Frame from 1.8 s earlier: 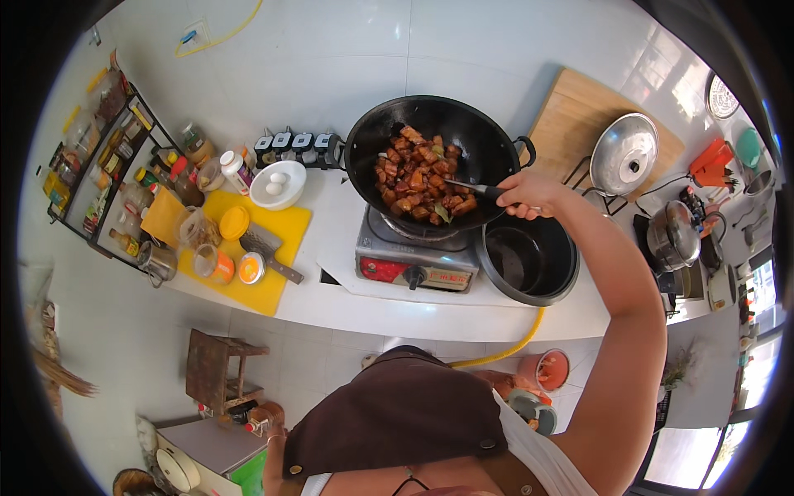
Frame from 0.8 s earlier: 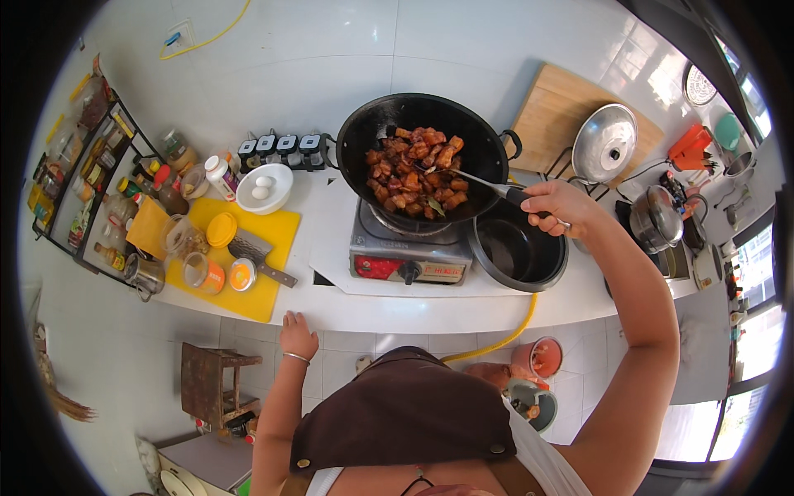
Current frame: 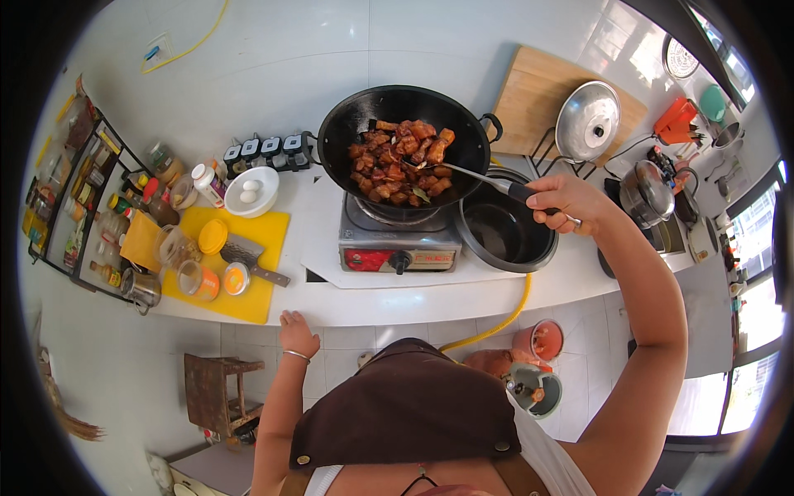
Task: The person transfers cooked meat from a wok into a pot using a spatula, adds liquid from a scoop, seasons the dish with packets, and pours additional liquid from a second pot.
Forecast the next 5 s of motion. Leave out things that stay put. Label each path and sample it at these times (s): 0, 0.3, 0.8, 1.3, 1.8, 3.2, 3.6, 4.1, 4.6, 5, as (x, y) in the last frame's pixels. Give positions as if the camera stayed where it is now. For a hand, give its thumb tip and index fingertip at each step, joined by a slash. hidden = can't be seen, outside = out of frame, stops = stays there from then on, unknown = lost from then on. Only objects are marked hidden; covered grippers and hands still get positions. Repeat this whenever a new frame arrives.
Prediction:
metal spatula with black handle: (478, 176) (509, 179) (570, 228) (550, 231) (583, 243) (440, 166) (458, 152) (476, 166) (542, 191) (554, 236)
right hand: (532, 202)/(531, 205) (567, 213)/(556, 211) (614, 266)/(606, 260) (578, 281)/(581, 270) (627, 284)/(616, 279) (478, 179)/(477, 177) (506, 174)/(499, 167) (529, 187)/(521, 182) (602, 229)/(594, 221) (587, 272)/(586, 252)

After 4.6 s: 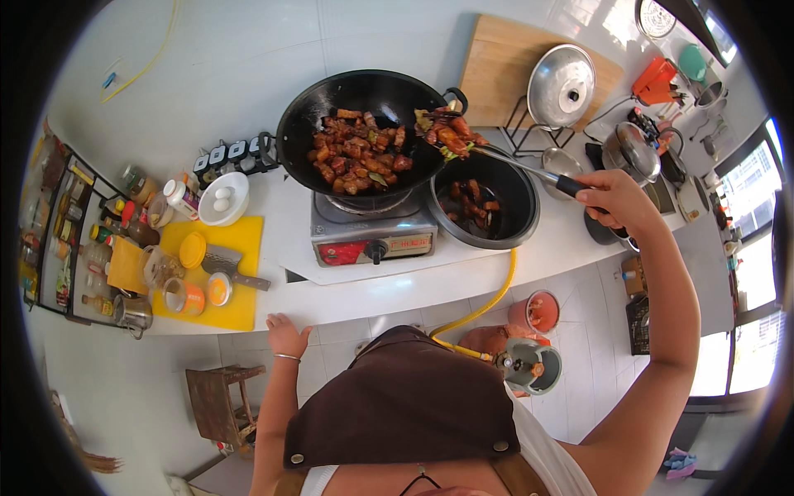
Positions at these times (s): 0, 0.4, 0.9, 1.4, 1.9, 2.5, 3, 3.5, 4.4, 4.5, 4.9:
metal spatula with black handle: (515, 164) (534, 209) (555, 211) (548, 159) (438, 126) (395, 145) (413, 144) (465, 152) (536, 200) (551, 209) (550, 161)
right hand: (584, 200)/(575, 191) (573, 244)/(570, 223) (594, 247)/(596, 224) (621, 204)/(613, 190) (487, 112)/(487, 108) (436, 153)/(433, 152) (467, 156)/(462, 154) (541, 184)/(531, 176) (579, 246)/(579, 223) (593, 248)/(592, 234) (627, 199)/(618, 189)

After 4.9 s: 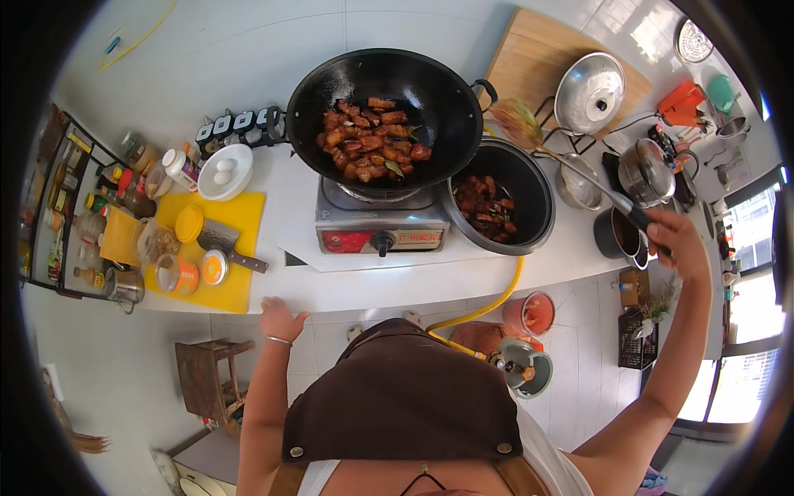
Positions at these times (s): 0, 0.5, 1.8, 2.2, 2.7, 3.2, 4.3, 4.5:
metal spatula with black handle: (577, 172) (452, 109) (420, 136) (437, 132) (448, 106) (398, 128) (418, 125) (446, 131)
white bowl with two eggs: (225, 172) (225, 172) (229, 174) (231, 199) (223, 203) stops
left hand: (306, 315)/(274, 300) (307, 314)/(275, 301) (229, 195)/(233, 200) (219, 225)/(224, 231) (251, 245)/(244, 252) (286, 283)/(281, 284) (299, 311)/(291, 297) (300, 310)/(291, 299)
right hand: (649, 226)/(641, 213) (550, 143)/(527, 114) (486, 212)/(479, 167) (513, 187)/(507, 147) (518, 104)/(517, 104) (456, 147)/(452, 144) (484, 157)/(478, 153) (520, 172)/(512, 165)

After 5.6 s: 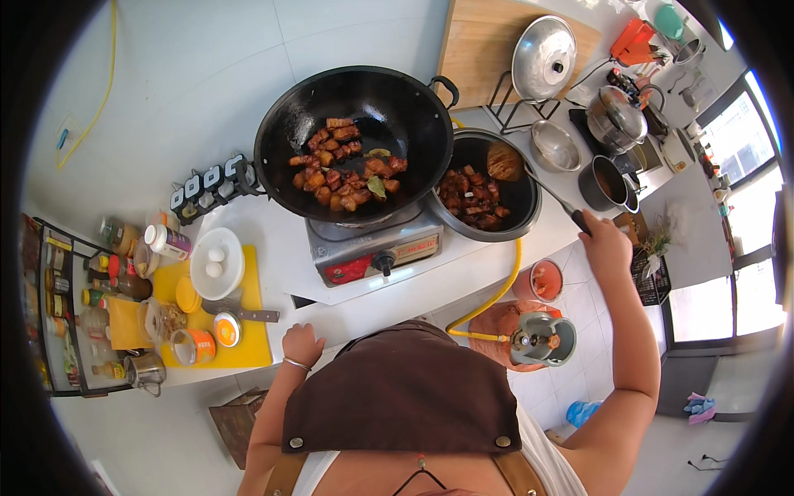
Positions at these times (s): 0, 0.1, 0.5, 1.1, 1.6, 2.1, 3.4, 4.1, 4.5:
metal spatula with black handle: (545, 188) (558, 195) (556, 160) (433, 142) (378, 145) (396, 149) (542, 203) (579, 190) (457, 113)
right hand: (587, 238)/(589, 213) (601, 240)/(603, 224) (641, 201)/(631, 195) (480, 71)/(480, 73) (430, 158)/(428, 147) (463, 164)/(457, 154) (585, 244)/(581, 222) (644, 242)/(637, 229) (534, 121)/(534, 110)

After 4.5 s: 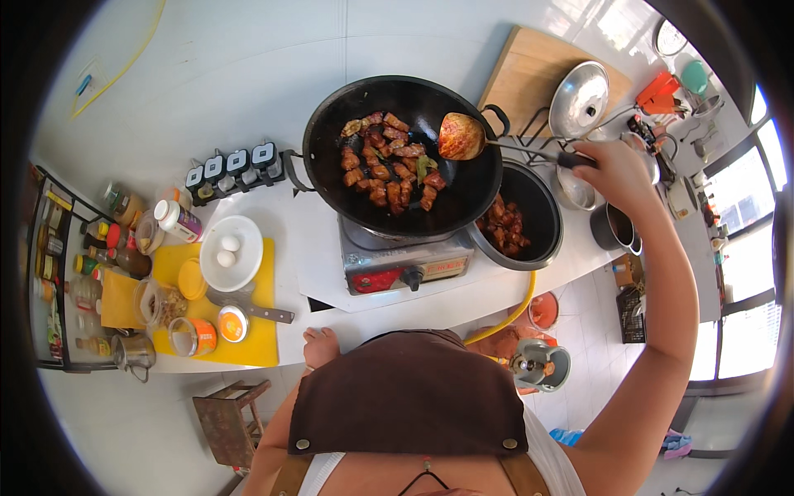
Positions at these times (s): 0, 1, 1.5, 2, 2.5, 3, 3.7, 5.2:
metal spatula with black handle: (515, 148) (459, 162) (429, 164) (452, 169) (501, 165) (596, 224) (595, 240) (482, 176)
left hand: (330, 341)/(320, 330) (327, 338)/(320, 331) (325, 340)/(317, 328) (333, 352)/(320, 327) (336, 355)/(318, 326) (334, 357)/(314, 327) (334, 357)/(314, 327) (329, 345)/(321, 329)
right hand: (582, 169)/(583, 159) (519, 153)/(515, 149) (487, 179)/(482, 178) (521, 188)/(513, 182) (577, 198)/(568, 192) (648, 262)/(643, 254) (642, 277)/(639, 270) (555, 172)/(536, 158)

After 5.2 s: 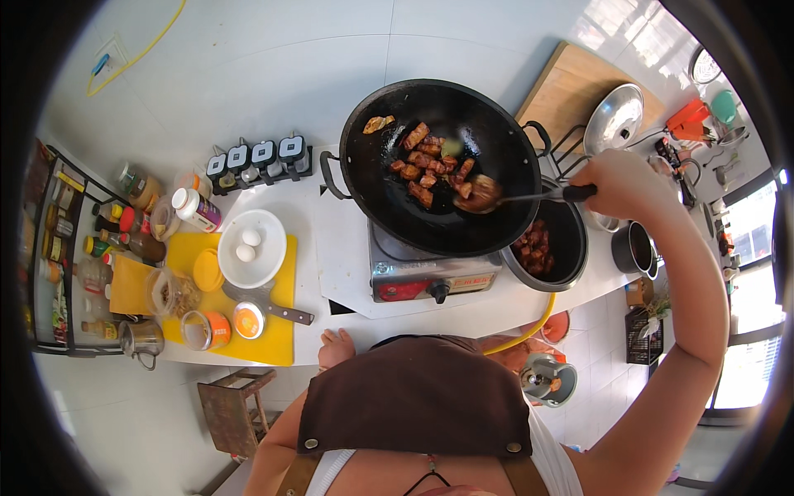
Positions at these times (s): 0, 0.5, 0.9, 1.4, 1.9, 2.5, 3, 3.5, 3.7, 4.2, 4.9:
metal spatula with black handle: (524, 198) (457, 171) (475, 183) (557, 209) (607, 266) (633, 262) (533, 156) (464, 132) (523, 114) (533, 194) (457, 168)
right hand: (595, 204)/(578, 186) (505, 213)/(504, 186) (527, 228)/(525, 201) (610, 278)/(613, 242) (634, 318)/(635, 293) (668, 325)/(670, 300) (607, 181)/(594, 157) (555, 135)/(529, 116) (589, 118)/(575, 115) (609, 180)/(586, 167) (519, 204)/(510, 180)

